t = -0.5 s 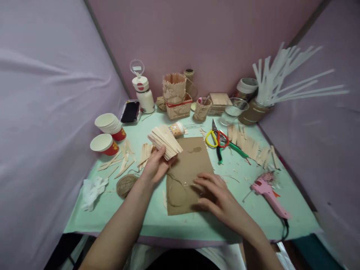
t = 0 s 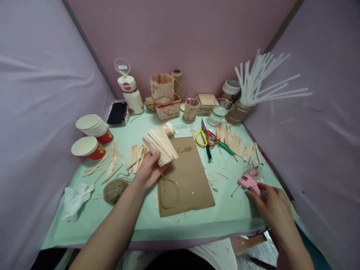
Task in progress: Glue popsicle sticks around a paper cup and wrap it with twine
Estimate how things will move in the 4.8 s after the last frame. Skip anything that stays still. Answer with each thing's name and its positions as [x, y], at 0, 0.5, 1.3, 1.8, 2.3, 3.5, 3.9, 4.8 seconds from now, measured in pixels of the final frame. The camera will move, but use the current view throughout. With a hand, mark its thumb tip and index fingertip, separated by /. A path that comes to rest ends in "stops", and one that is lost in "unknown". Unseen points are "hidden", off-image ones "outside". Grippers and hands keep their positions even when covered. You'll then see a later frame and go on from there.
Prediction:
popsicle-stick-covered cup: [161, 146] [167, 152] [168, 153] [170, 153] [170, 154] [166, 151] stops
pink hot glue gun: [252, 185] [246, 182] [207, 191] [205, 189] [205, 190] [242, 179] stops
left hand: [162, 150]/[162, 147] [168, 156]/[169, 149] [171, 158]/[169, 150] [171, 159]/[169, 150] [172, 159]/[168, 151] [162, 156]/[167, 154] [160, 158]/[167, 153] [166, 152]/[166, 146]
right hand: [250, 187]/[255, 184] [238, 191]/[225, 183] [204, 206]/[201, 194] [203, 204]/[199, 196] [202, 204]/[199, 196] [240, 182]/[248, 178] [195, 159]/[191, 159] [182, 159]/[179, 161]

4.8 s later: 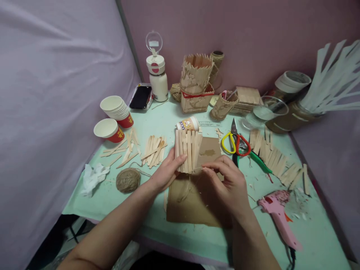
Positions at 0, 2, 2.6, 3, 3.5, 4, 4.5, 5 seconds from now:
right hand: [205, 166]/[202, 167] [204, 166]/[203, 169] [205, 166]/[203, 170] [203, 166]/[202, 164] [199, 168]/[199, 169] [198, 168]/[198, 172] [202, 168]/[205, 161] [206, 167]/[204, 170]

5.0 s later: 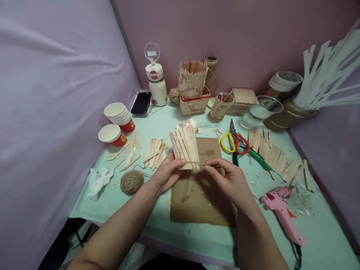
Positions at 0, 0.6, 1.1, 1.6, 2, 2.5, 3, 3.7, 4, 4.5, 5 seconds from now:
left hand: [188, 160]/[188, 148] [191, 166]/[192, 154] [190, 168]/[194, 157] [188, 162]/[184, 145] [189, 162]/[183, 144] [192, 161]/[187, 143] [196, 160]/[189, 152] [195, 163]/[187, 146] [195, 164]/[187, 149] [196, 167]/[190, 148] [193, 168]/[189, 146]
right hand: [206, 166]/[204, 169] [209, 162]/[207, 166] [213, 156]/[210, 160] [198, 159]/[195, 167] [192, 163]/[185, 163] [189, 167]/[183, 170] [188, 170]/[184, 173] [204, 165]/[200, 164] [204, 165]/[201, 165] [206, 163]/[204, 164] [208, 162]/[206, 163]

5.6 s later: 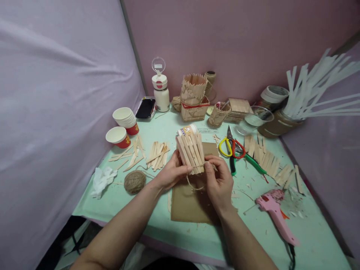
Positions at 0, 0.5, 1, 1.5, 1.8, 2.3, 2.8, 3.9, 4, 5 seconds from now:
left hand: [194, 168]/[189, 147] [191, 162]/[193, 150] [192, 163]/[194, 152] [189, 161]/[192, 155] [187, 161]/[192, 154] [188, 164]/[191, 155] [192, 160]/[192, 152] [189, 160]/[190, 150] stops

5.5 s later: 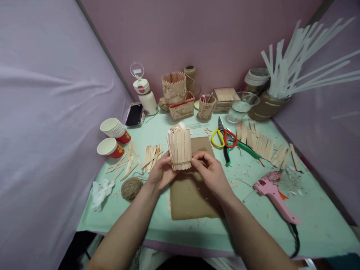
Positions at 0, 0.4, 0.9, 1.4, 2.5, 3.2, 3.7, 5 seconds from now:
popsicle-stick-covered cup: [179, 149] [178, 151] [177, 151] [179, 151] [159, 180] [158, 181] [156, 182] [157, 186]
left hand: [175, 157]/[180, 149] [182, 162]/[180, 150] [178, 163]/[183, 150] [176, 162]/[181, 150] [161, 192]/[163, 177] [151, 194]/[161, 179] [156, 196]/[161, 179] [162, 198]/[160, 182]
right hand: [192, 158]/[193, 162] [191, 160]/[192, 164] [193, 159]/[193, 162] [193, 160]/[193, 164] [177, 192]/[180, 194] [174, 197]/[178, 196] stops

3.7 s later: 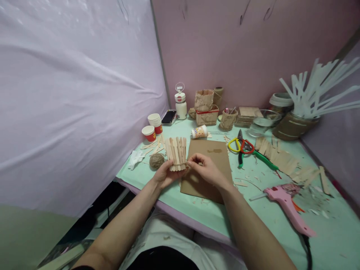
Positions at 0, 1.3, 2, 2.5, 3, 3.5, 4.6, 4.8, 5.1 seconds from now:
popsicle-stick-covered cup: [177, 153] [177, 155] [157, 158] [137, 163] [168, 144] [200, 133] [202, 140] stops
ball of jute twine: [157, 161] [157, 161] [157, 163] [157, 165] [214, 132] [231, 123] stops
left hand: [175, 160]/[180, 155] [179, 162]/[179, 156] [165, 169]/[163, 157] [142, 175]/[146, 165] [173, 159]/[177, 146] [202, 140]/[206, 139] [202, 147]/[207, 141] stops
right hand: [188, 161]/[190, 165] [186, 164]/[189, 167] [190, 158]/[189, 160] [157, 169]/[149, 156] [204, 130]/[215, 126] [227, 135]/[230, 130] [213, 145]/[215, 150] stops

